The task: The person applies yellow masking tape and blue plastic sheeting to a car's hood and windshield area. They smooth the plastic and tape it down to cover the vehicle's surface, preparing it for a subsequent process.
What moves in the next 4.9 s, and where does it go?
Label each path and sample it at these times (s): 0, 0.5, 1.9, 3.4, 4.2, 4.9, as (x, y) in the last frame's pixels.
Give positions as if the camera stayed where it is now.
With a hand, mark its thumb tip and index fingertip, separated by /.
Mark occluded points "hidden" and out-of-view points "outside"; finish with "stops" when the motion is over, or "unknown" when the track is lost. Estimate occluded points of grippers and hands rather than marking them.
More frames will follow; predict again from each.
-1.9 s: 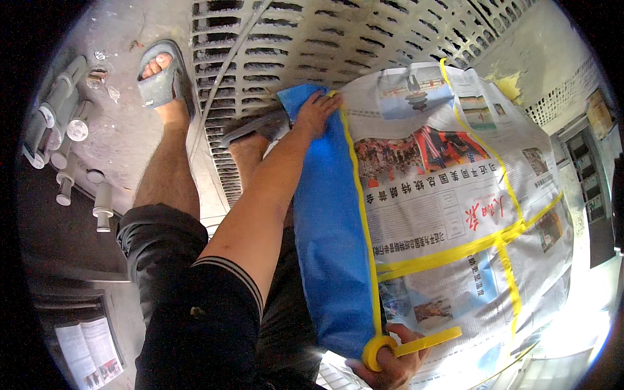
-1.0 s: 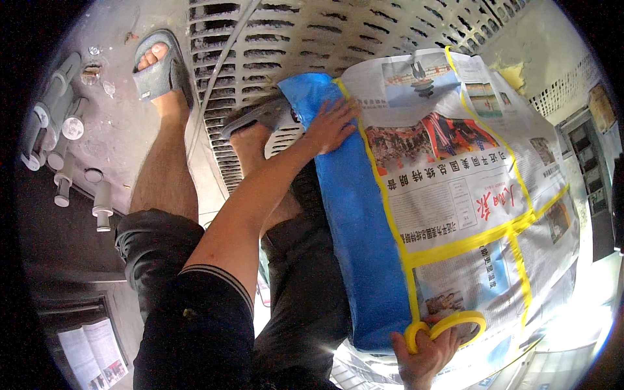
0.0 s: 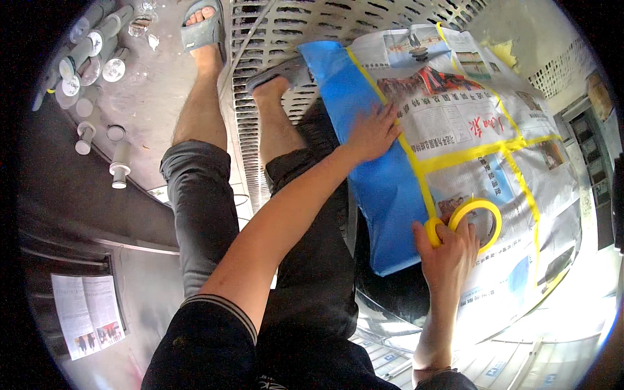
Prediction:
yellow masking tape roll: (475, 225) (472, 221) (476, 347) (399, 340) (387, 336) (348, 326)
blue masking film roll with yellow edge: (405, 252) (402, 253) (441, 357) (382, 345) (361, 343) (332, 328)
blue plastic sheet with yellow taped edge: (369, 156) (367, 155) (428, 321) (411, 343) (389, 347) (365, 334)
left hand: (399, 128)/(392, 103) (415, 162)/(398, 128) (399, 267)/(453, 246) (429, 339)/(448, 336) (403, 343)/(430, 340) (371, 331)/(392, 331)
right hand: (415, 230)/(436, 235) (414, 224)/(433, 225) (462, 350)/(466, 343) (411, 337)/(403, 336) (381, 345)/(381, 337) (348, 325)/(346, 323)

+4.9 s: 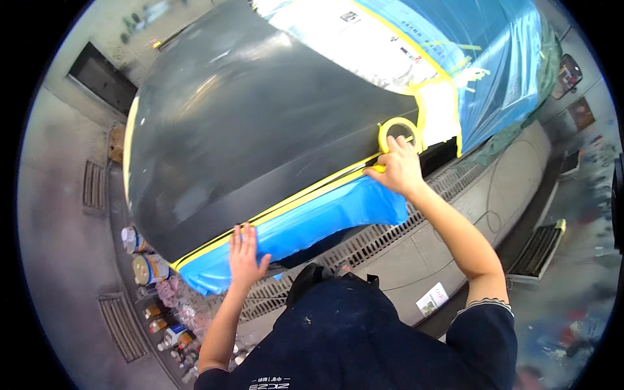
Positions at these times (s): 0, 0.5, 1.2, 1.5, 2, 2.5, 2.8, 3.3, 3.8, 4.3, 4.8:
yellow masking tape roll: (400, 137) (396, 140) (460, 115) (458, 116) (471, 125) (469, 129) (470, 137) (461, 133) (472, 143) (467, 143) (466, 145)
blue masking film roll with yellow edge: (394, 197) (395, 199) (455, 156) (452, 160) (458, 160) (455, 160) (457, 165) (450, 162) (453, 165) (447, 164) (445, 166)
blue plastic sheet with yellow taped edge: (293, 229) (293, 230) (380, 185) (365, 195) (362, 194) (368, 186) (359, 189) (348, 198) (353, 192) (341, 200) (339, 201)
left hand: (268, 254)/(250, 228) (364, 216)/(352, 182) (366, 204)/(345, 177) (410, 182)/(400, 148) (430, 172)/(423, 136) (428, 170)/(424, 136) (429, 170)/(426, 136) (434, 169)/(435, 136) (435, 156)/(441, 139) (439, 143)/(438, 144) (442, 143)/(441, 145)
right hand: (369, 174)/(381, 165) (371, 181)/(384, 170) (439, 138)/(446, 134) (435, 137)/(443, 135) (448, 147)/(455, 140) (447, 150)/(455, 146) (448, 149)/(455, 140) (447, 144)/(446, 141) (448, 159)/(455, 143) (450, 154)/(449, 153) (450, 156)/(449, 157)

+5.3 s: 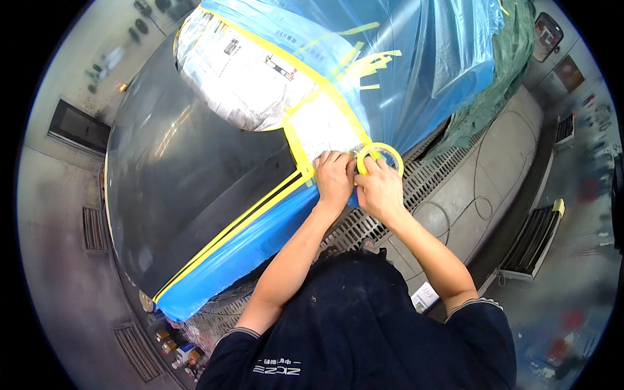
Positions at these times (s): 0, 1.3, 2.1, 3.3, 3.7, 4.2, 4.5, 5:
yellow masking tape roll: (380, 161) (471, 234) hidden (519, 296) (503, 207) (441, 253) (372, 289) (371, 301)
blue masking film roll with yellow edge: (357, 189) (507, 232) (530, 199) (543, 278) hidden hidden hidden hidden
blue plastic sheet with yellow taped edge: (244, 249) (296, 221) (298, 239) (298, 268) (322, 283) (300, 286) (280, 279) (271, 247)
left hand: (351, 162)/(352, 162) (353, 223)/(355, 219) (349, 269)/(343, 266) (354, 271)/(353, 275) (381, 315)/(379, 318) (412, 320)/(411, 322) (408, 334)/(408, 334) (312, 317)/(304, 314)
right hand: (361, 188)/(360, 185) (510, 246)/(482, 224) (495, 214)/(467, 213) (530, 268)/(526, 288) (492, 207)/(495, 202) (382, 298)/(370, 285) (374, 294)/(369, 291) (365, 282)/(365, 293)

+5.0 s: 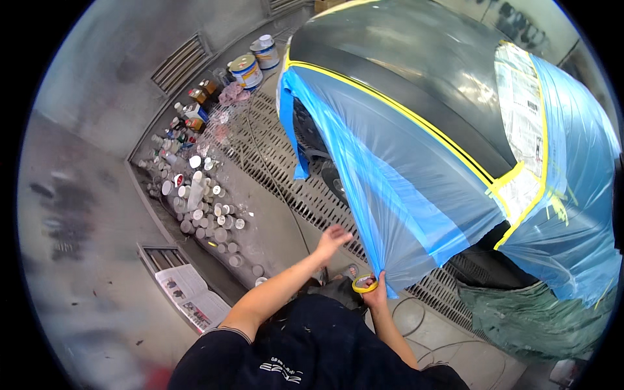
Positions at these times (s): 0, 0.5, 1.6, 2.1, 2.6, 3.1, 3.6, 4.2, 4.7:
yellow masking tape roll: (365, 284) (360, 301) (390, 258) (406, 245) (397, 246) (396, 255) (397, 244) (396, 243) (400, 251)
blue plastic sheet with yellow taped edge: (395, 175) (400, 153) (398, 188) (395, 188) (384, 191) (385, 195) (382, 193) (386, 198) (405, 175)
left hand: (351, 232)/(342, 223) (342, 176)/(343, 177) (344, 194)/(343, 192) (348, 190)/(348, 188) (339, 197)/(337, 197) (341, 198)/(339, 199) (335, 198)/(333, 198) (336, 206)/(335, 204) (365, 235)/(368, 234)
right hand: (384, 272)/(373, 275) (377, 288)/(369, 290) (392, 247)/(390, 251) (402, 237)/(401, 239) (388, 241)/(388, 241) (388, 242)/(388, 245) (389, 234)/(390, 236) (387, 234)/(389, 235) (395, 245)/(402, 244)

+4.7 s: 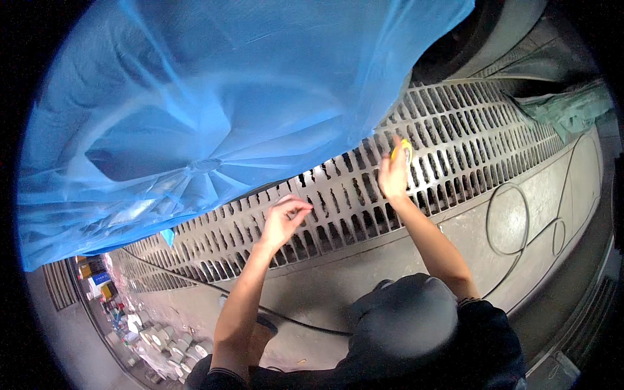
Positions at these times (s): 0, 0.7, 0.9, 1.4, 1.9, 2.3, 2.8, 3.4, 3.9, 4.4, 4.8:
yellow masking tape roll: (402, 156) (449, 152) (554, 113) (543, 148) hidden hidden (571, 84) (129, 262) (96, 311) (96, 299) (85, 327)
blue plastic sheet with yellow taped edge: (224, 107) (224, 107) (224, 107) (224, 107) (224, 107) (224, 107) (224, 107) (224, 107) (109, 17) (103, 28) (84, 53)
left hand: (307, 214)/(308, 207) (246, 136)/(235, 135) unknown
right hand: (382, 158)/(390, 141) (431, 222)/(443, 169) (531, 142)/(548, 124) (497, 259)/(539, 235) unknown

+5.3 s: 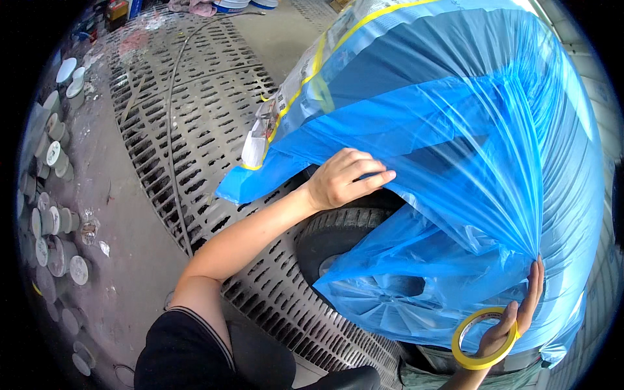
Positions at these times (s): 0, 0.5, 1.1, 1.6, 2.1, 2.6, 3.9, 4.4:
yellow masking tape roll: (485, 338) (378, 347) (431, 327) (468, 368) (472, 365) (474, 370) (466, 380) (484, 372)
blue plastic sheet with yellow taped edge: (449, 171) (439, 191) (432, 191) (428, 190) (422, 207) (425, 195) (413, 224) (424, 242)
left hand: (376, 188)/(389, 178) (371, 225)/(373, 223) (368, 306)/(374, 304) (365, 310)/(363, 307) (361, 302)/(364, 300) (341, 284)/(339, 281) (283, 288)/(287, 286) (301, 303)/(301, 300)
right hand: (519, 300)/(537, 262) (401, 320)/(410, 299) (460, 304)/(482, 288) (487, 344)/(495, 322) (467, 353)/(470, 343) (485, 347)/(486, 337) (488, 363)/(484, 360) (503, 355)/(500, 348)

